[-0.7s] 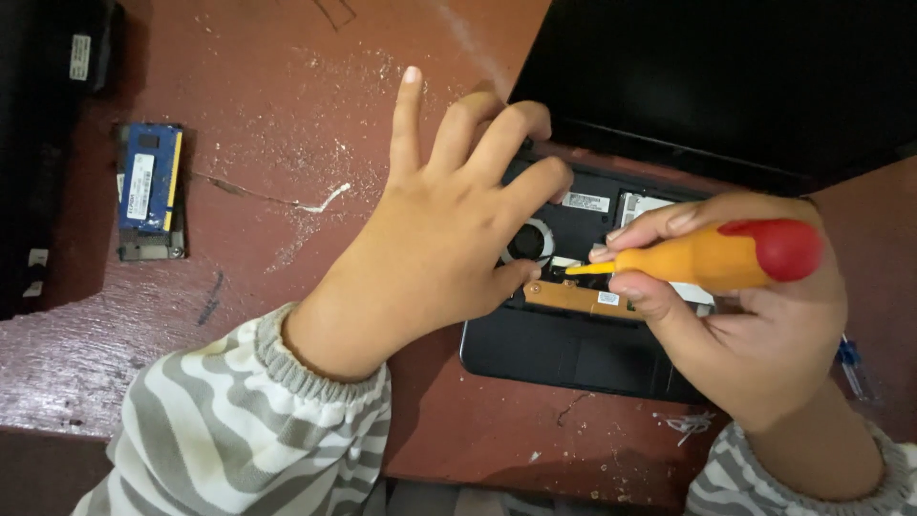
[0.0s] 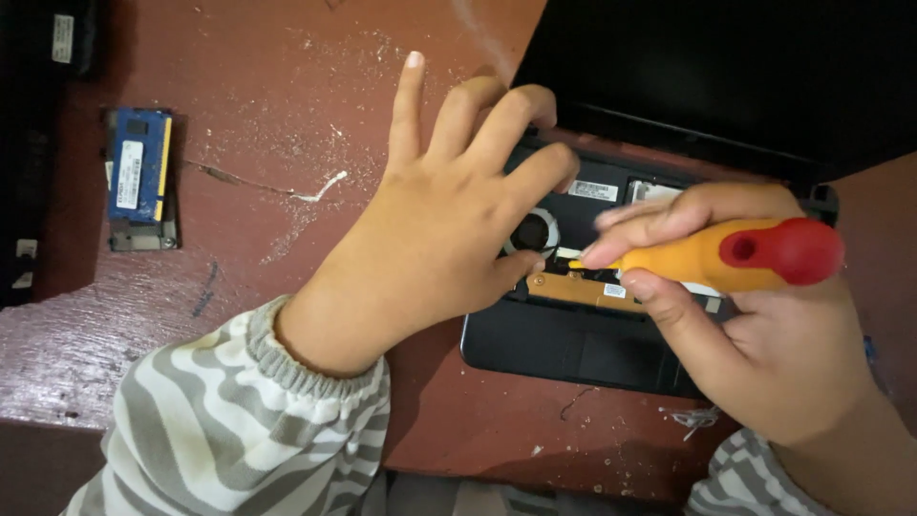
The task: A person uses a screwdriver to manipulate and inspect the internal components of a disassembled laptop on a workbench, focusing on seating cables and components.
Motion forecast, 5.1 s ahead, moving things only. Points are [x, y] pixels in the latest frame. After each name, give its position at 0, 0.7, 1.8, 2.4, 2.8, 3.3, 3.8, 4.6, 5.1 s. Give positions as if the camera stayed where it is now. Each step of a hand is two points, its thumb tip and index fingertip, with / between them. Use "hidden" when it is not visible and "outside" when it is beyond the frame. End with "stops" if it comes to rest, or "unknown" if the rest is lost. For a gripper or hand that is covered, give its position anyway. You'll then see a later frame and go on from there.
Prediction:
yellow screwdriver with red cap: [705, 257] [726, 248] [698, 244] [704, 253] [691, 243] [686, 280] [702, 269] [705, 255] [703, 256]
left hand: [524, 253]/[550, 175] [530, 258]/[558, 175] [533, 252]/[564, 171] [528, 259]/[562, 173] [525, 266]/[569, 165] [528, 267]/[571, 162] [525, 258]/[568, 161] [531, 263]/[573, 164] [528, 258]/[567, 157]
right hand: [639, 265]/[626, 254] [642, 256]/[698, 212] [626, 262]/[699, 208] [666, 275]/[659, 224] [621, 261]/[665, 213] [592, 296]/[640, 261] [612, 276]/[641, 249] [614, 258]/[679, 234] [643, 273]/[668, 228]

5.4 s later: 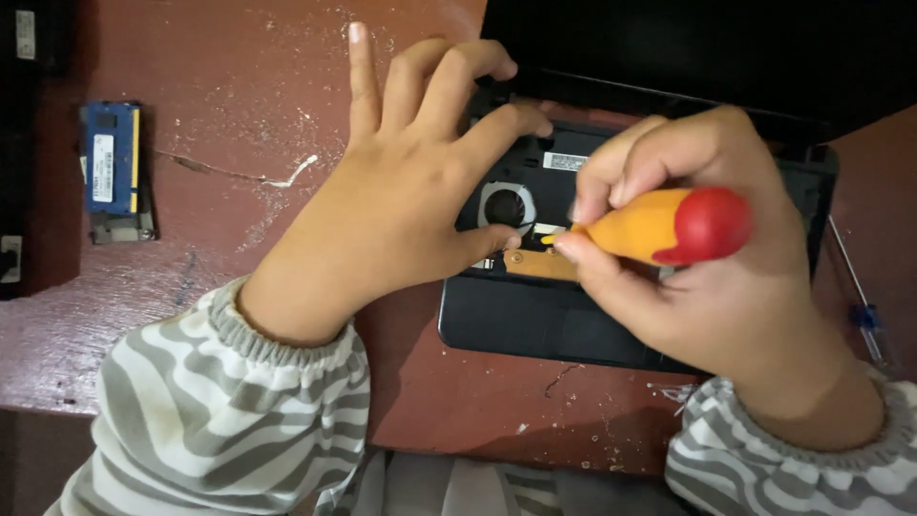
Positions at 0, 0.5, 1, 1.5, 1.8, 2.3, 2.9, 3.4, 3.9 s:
yellow screwdriver with red cap: [648, 228] [659, 229] [657, 225] [665, 213] [654, 210] [649, 212] [641, 223] [661, 204] [640, 191]
right hand: [559, 229]/[637, 183] [570, 252]/[623, 213] [592, 262]/[633, 193] [562, 226]/[651, 155] [602, 239]/[623, 182] [551, 224]/[635, 146] [535, 237]/[621, 208] [590, 234]/[624, 168] [554, 211]/[589, 169]

